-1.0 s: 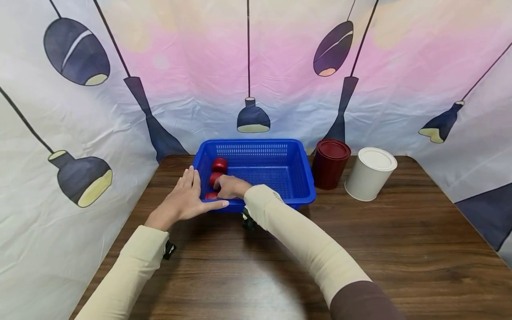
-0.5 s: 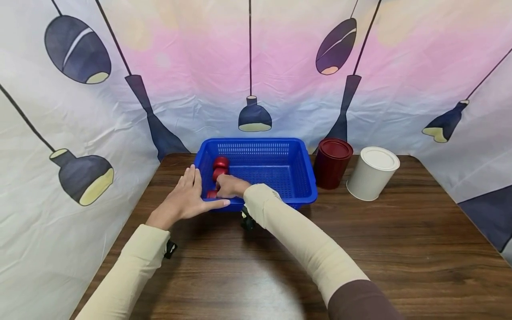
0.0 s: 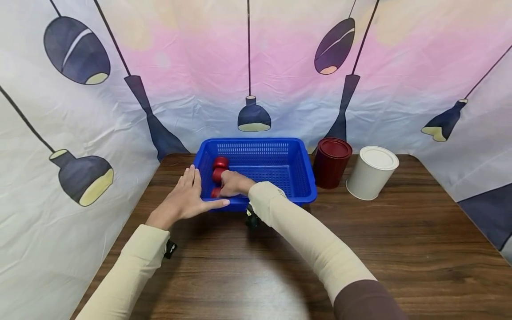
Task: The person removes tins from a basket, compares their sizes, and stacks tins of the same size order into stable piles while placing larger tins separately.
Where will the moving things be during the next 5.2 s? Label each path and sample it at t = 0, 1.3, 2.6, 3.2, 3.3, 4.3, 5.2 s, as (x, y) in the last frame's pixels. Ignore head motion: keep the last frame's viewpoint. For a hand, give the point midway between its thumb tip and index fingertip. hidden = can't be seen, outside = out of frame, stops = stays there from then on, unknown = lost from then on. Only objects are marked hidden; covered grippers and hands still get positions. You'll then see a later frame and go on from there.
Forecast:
small red round tin: (217, 192) (244, 173) (303, 165) (328, 176) (330, 178) (339, 205) (338, 208)
right hand: (214, 195) (238, 173) (294, 165) (320, 175) (323, 178) (332, 205) (330, 207)

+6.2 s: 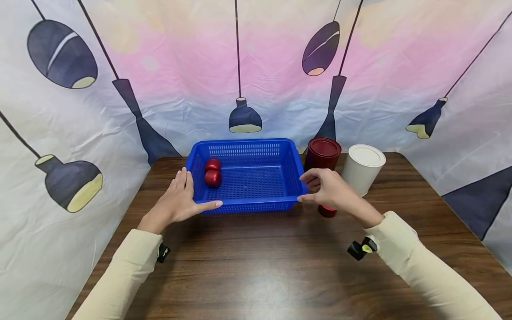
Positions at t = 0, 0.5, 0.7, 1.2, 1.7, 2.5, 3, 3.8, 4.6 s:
small red round tin: (213, 178) (213, 178) (213, 178) (213, 178) (210, 178) (210, 178) (210, 180) (212, 190) (222, 177)
right hand: (294, 191) (252, 188) (234, 186) (212, 186) (205, 187) (203, 181) (202, 184) (208, 191) (215, 181)

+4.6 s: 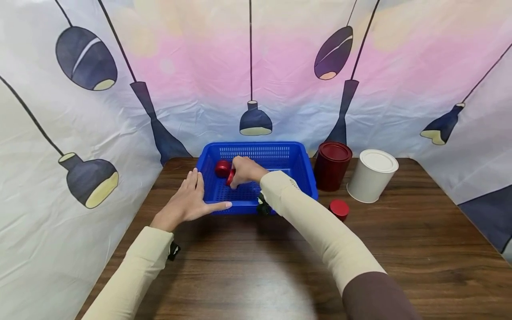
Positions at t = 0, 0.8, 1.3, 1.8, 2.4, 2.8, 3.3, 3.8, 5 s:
small red round tin: (232, 178) (249, 163) (269, 162) (295, 159) (334, 171) (353, 184) (369, 206) (363, 206) (342, 202)
right hand: (225, 182) (242, 168) (263, 166) (288, 162) (326, 172) (345, 186) (362, 206) (356, 207) (336, 203)

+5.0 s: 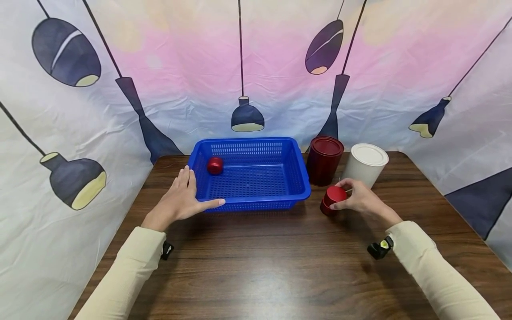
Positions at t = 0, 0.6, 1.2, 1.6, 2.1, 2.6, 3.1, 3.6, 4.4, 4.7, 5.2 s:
right hand: (328, 197) (321, 183) (247, 172) (221, 171) (214, 162) (214, 161) (215, 163) (214, 163) (211, 162) stops

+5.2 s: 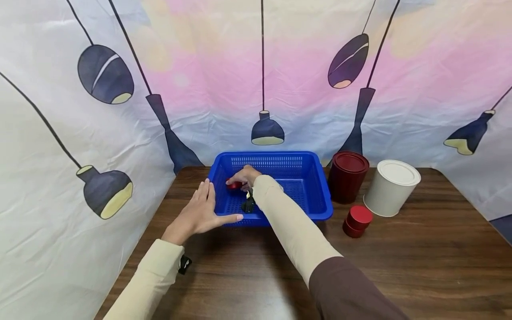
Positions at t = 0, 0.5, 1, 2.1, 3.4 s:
small red round tin: (234, 184) (234, 177) (234, 169) (309, 172) hidden
right hand: (229, 177) (226, 170) (224, 170) (300, 175) unknown

